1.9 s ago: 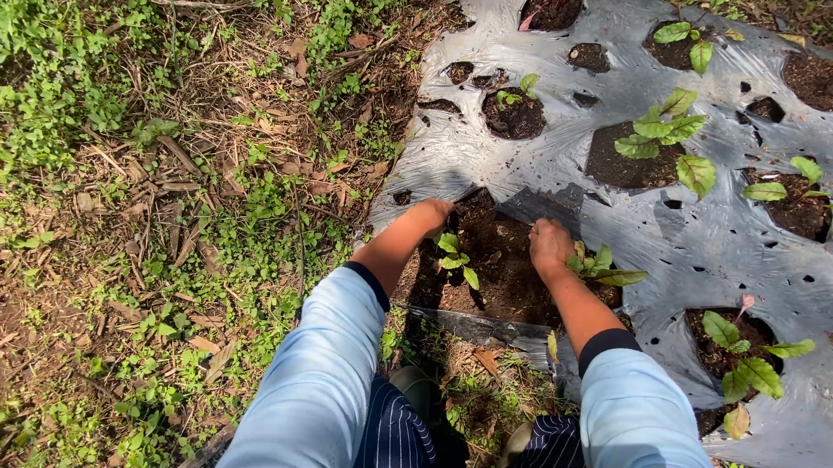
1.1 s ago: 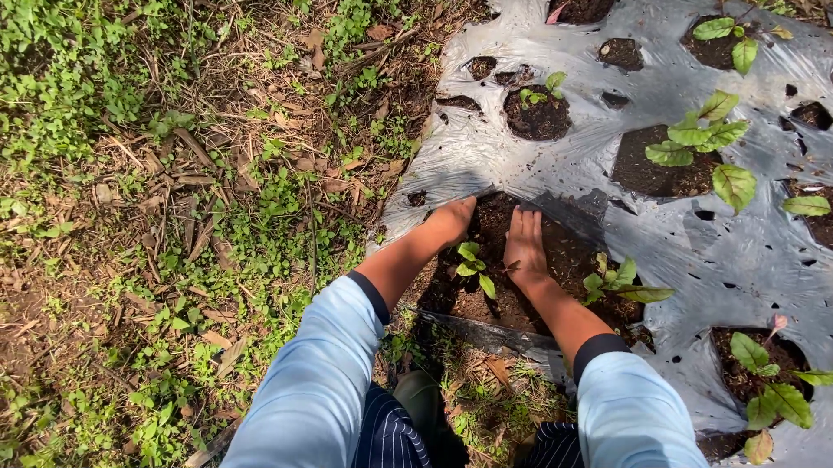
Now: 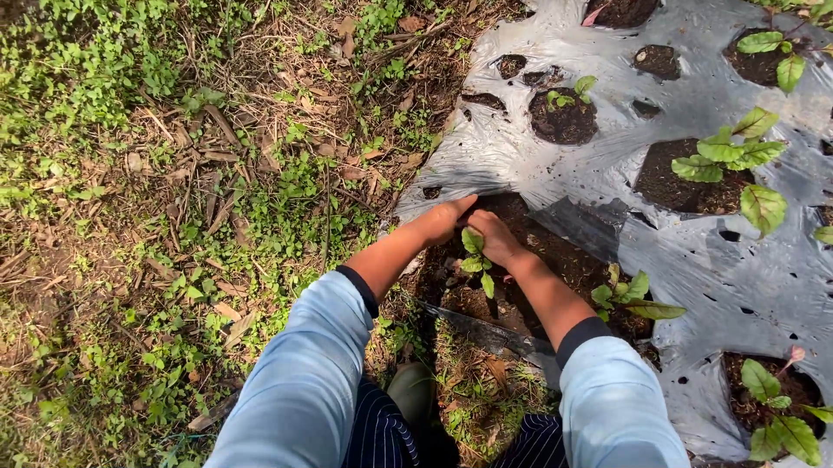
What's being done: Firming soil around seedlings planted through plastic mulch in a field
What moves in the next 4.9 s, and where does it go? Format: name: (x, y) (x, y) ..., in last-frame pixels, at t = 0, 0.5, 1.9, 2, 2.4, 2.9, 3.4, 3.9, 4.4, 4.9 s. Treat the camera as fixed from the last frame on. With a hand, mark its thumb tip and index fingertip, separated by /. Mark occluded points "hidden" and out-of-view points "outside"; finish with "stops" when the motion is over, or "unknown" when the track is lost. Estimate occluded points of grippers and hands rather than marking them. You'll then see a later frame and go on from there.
left hand: (452, 220)/(474, 199) (456, 279)/(460, 243) (463, 286)/(463, 250) (465, 281)/(466, 247) (460, 276)/(462, 238) (462, 274)/(461, 239) (459, 273)/(460, 227) (484, 254)/(484, 230) (466, 275)/(470, 244) (470, 329)/(485, 316)
right hand: (465, 229)/(467, 232) (529, 257)/(526, 242) (537, 264)/(550, 258) (498, 294)/(504, 267) (546, 254)/(569, 236) (511, 199)/(523, 202) (472, 220)/(466, 211) (483, 298)/(493, 270) (482, 314)/(471, 289) (510, 318)/(520, 294)

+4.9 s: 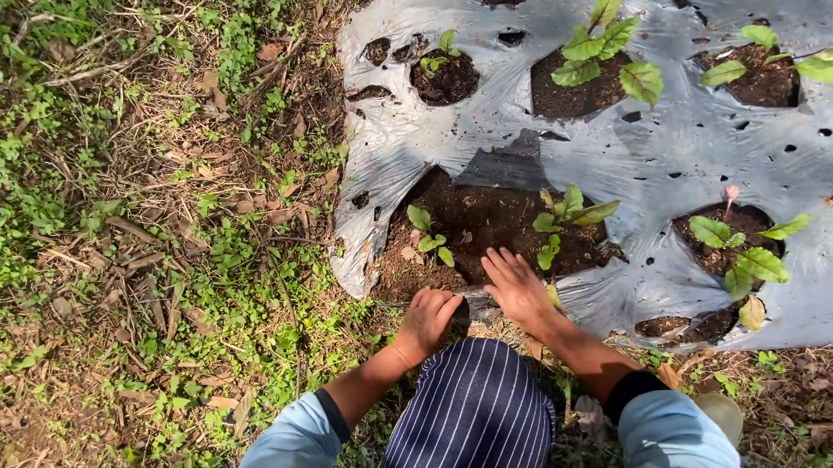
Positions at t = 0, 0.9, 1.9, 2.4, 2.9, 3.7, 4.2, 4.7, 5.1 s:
left hand: (454, 316)/(462, 297) (526, 257)/(540, 235) (533, 228)/(527, 189) (519, 235)/(514, 200) (531, 261)/(531, 239) (533, 274)/(520, 247) (541, 290)/(530, 261) (512, 302)/(528, 291) (585, 280)/(586, 286)
right hand: (486, 288)/(484, 261) (552, 231)/(547, 221) (525, 196)/(525, 190) (506, 210)/(496, 195) (548, 256)/(538, 227) (564, 261)/(556, 238) (570, 284)/(555, 256) (586, 255)/(575, 239) (602, 284)/(582, 270)

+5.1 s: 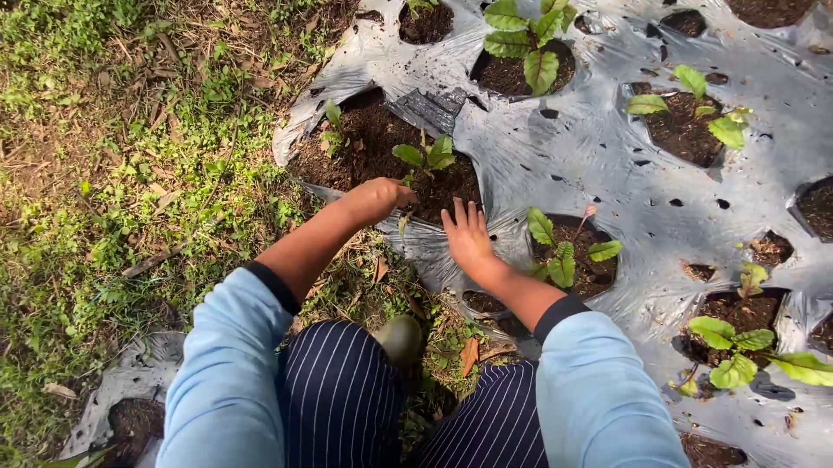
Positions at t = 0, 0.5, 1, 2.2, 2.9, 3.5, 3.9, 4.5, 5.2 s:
left hand: (407, 197)/(413, 209) (518, 231)/(513, 225) (529, 236)/(547, 226) (519, 254)/(533, 236) (557, 254)/(561, 225) (548, 248)/(550, 236) (540, 245)/(550, 226) (531, 262)/(550, 227) (543, 312)/(548, 287)
right hand: (453, 236)/(442, 216) (600, 209)/(600, 213) (580, 244)/(600, 232) (565, 229)/(565, 230) (562, 301)/(563, 275) (576, 271)/(580, 274) (566, 267)/(580, 250) (559, 281)/(581, 257) (687, 384)/(689, 390)

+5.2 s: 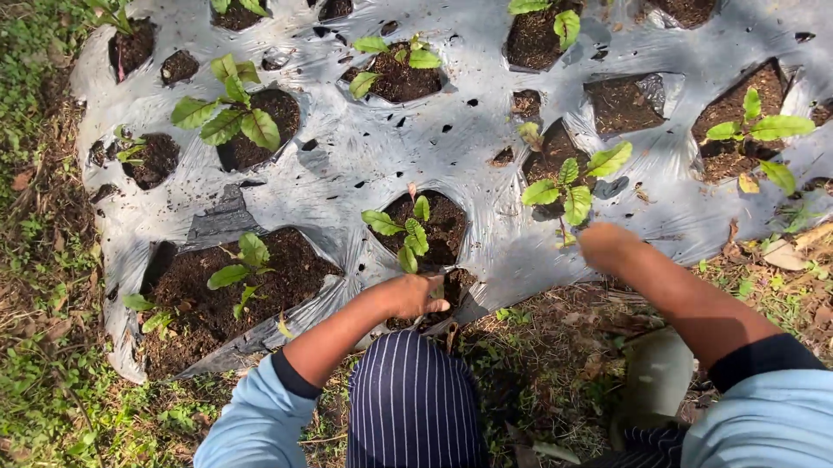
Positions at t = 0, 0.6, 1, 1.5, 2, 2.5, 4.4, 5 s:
left hand: (449, 306)/(439, 279) (503, 202)/(516, 183) (555, 209)/(543, 179) (572, 220)/(537, 184) (575, 196)/(536, 188) (557, 182)/(533, 188) (526, 184)/(531, 174) (535, 179)/(531, 164)
right hand: (581, 250)/(586, 252) (554, 180)/(545, 150) (517, 152)/(521, 141) (513, 128)/(505, 107) (524, 168)/(501, 158) (536, 168)/(529, 152) (582, 163)/(574, 161) (576, 191)/(566, 184)

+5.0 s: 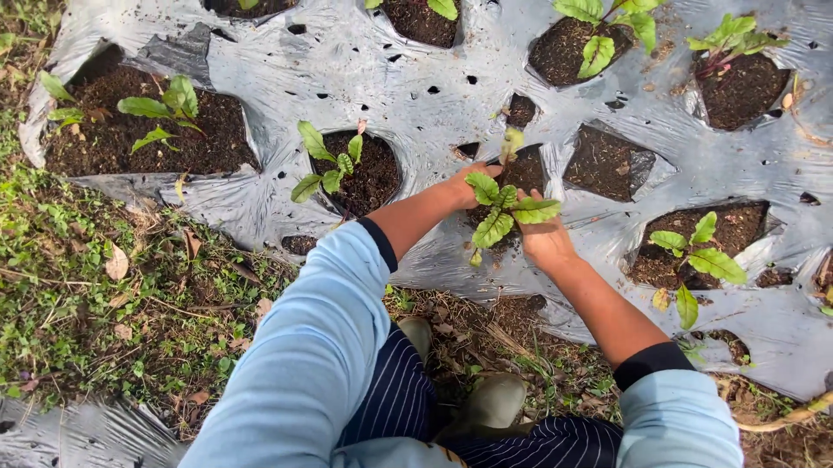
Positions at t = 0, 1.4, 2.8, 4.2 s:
left hand: (503, 191)/(509, 174) (531, 85)/(535, 74) (557, 32)/(553, 25) (529, 61)/(530, 39)
right hand: (522, 219)/(520, 208) (536, 94)/(551, 86) (611, 22)/(621, 20) (516, 82)/(533, 43)

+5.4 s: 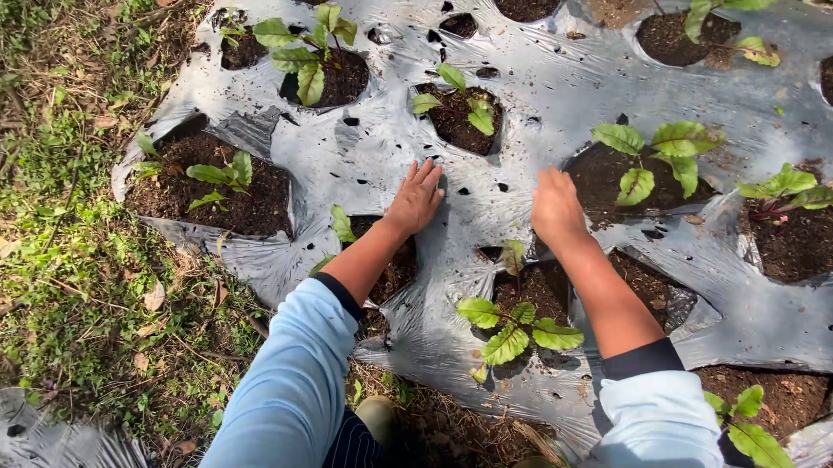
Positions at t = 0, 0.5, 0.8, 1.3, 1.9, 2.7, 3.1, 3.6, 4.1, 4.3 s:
left hand: (441, 192)/(440, 167) (409, 142)/(402, 111) (419, 144)/(427, 115) (448, 97)/(443, 84) (454, 117)/(452, 104) (444, 135)/(447, 122) (456, 137)/(462, 112) (448, 168)/(455, 144) (482, 167)/(488, 156) (504, 160)/(512, 143)
right hand: (532, 191)/(539, 170) (474, 166)/(471, 144) (448, 149)/(440, 122) (461, 98)/(472, 78) (450, 152)/(449, 128) (475, 148)/(479, 126) (454, 149)/(454, 125) (455, 178)/(459, 160) (602, 268)/(590, 246) (707, 329)/(695, 310)

